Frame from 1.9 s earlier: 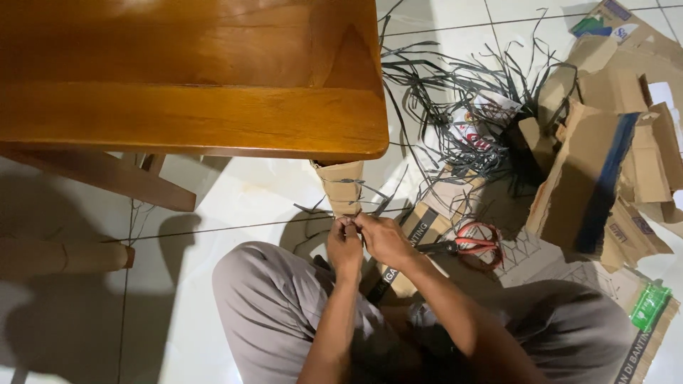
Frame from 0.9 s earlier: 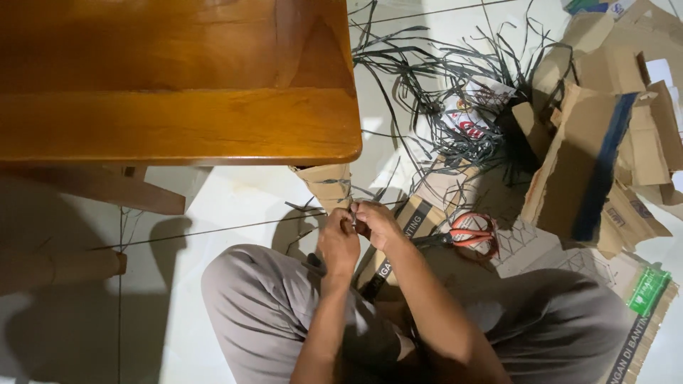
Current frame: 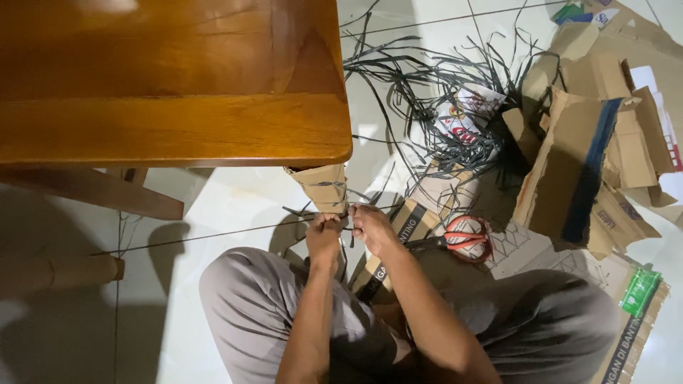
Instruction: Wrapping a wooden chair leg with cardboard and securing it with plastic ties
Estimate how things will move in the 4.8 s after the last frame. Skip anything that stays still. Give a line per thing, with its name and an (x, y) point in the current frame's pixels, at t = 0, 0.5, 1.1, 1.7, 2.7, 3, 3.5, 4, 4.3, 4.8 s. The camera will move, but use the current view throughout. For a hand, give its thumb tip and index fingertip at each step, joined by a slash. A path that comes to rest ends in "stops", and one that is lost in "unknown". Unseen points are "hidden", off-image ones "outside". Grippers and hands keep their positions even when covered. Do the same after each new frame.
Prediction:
black plastic tie: (347, 226) (346, 220) (343, 219) (353, 224) (342, 222) (339, 215) stops
left hand: (331, 223)/(341, 225) (331, 220)/(341, 217) (335, 230)/(340, 225) (346, 228)/(354, 225) (331, 222)/(334, 222) (337, 221)/(339, 224) (336, 214)/(337, 221) (339, 215)/(338, 219) (336, 214)/(340, 217) (333, 216)/(336, 219)
right hand: (357, 208)/(350, 208) (353, 210)/(347, 204) (344, 217)/(344, 212) (341, 223)/(342, 223) (351, 216)/(348, 210) (346, 217)/(343, 210) (346, 215)/(341, 212) (347, 217)/(342, 212) (351, 216)/(353, 214) (344, 217)/(340, 212)

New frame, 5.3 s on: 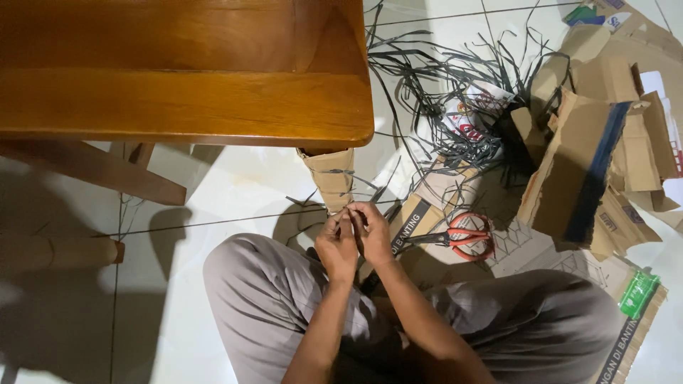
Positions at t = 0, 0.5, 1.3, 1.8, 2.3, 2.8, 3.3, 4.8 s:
black plastic tie: (347, 209) (347, 211) (348, 208) (347, 207) (350, 207) (354, 208) (352, 210) (349, 228)
left hand: (343, 215)/(348, 210) (340, 221)/(345, 212) (342, 214)/(343, 208) (341, 210)/(343, 211) (340, 208)/(342, 211) (339, 210)/(341, 212) (341, 208)/(342, 209) (327, 225)/(326, 221)
right hand: (355, 210)/(350, 206) (350, 212)/(349, 208) (353, 211)/(350, 207) (352, 211)/(349, 205) (362, 203)/(364, 200) (364, 209)/(367, 208) (361, 217)/(360, 220) (369, 231)/(367, 236)

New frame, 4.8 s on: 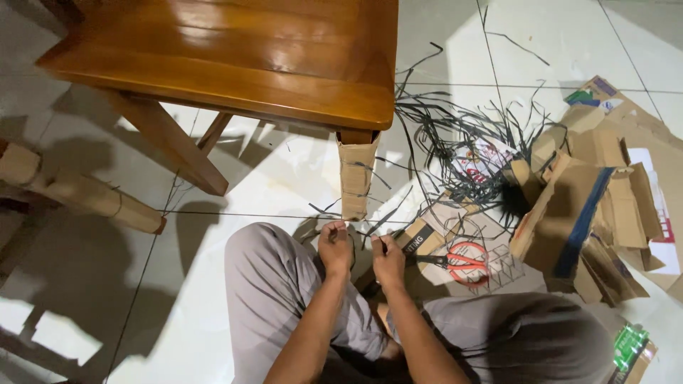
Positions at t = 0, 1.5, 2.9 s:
black plastic tie: (360, 231) (345, 239) hidden
left hand: (341, 227)/(341, 223) (354, 253)/(354, 242) (363, 180)/(339, 153)
right hand: (376, 236)/(374, 242) (349, 172)/(393, 142) (340, 161)/(353, 149)

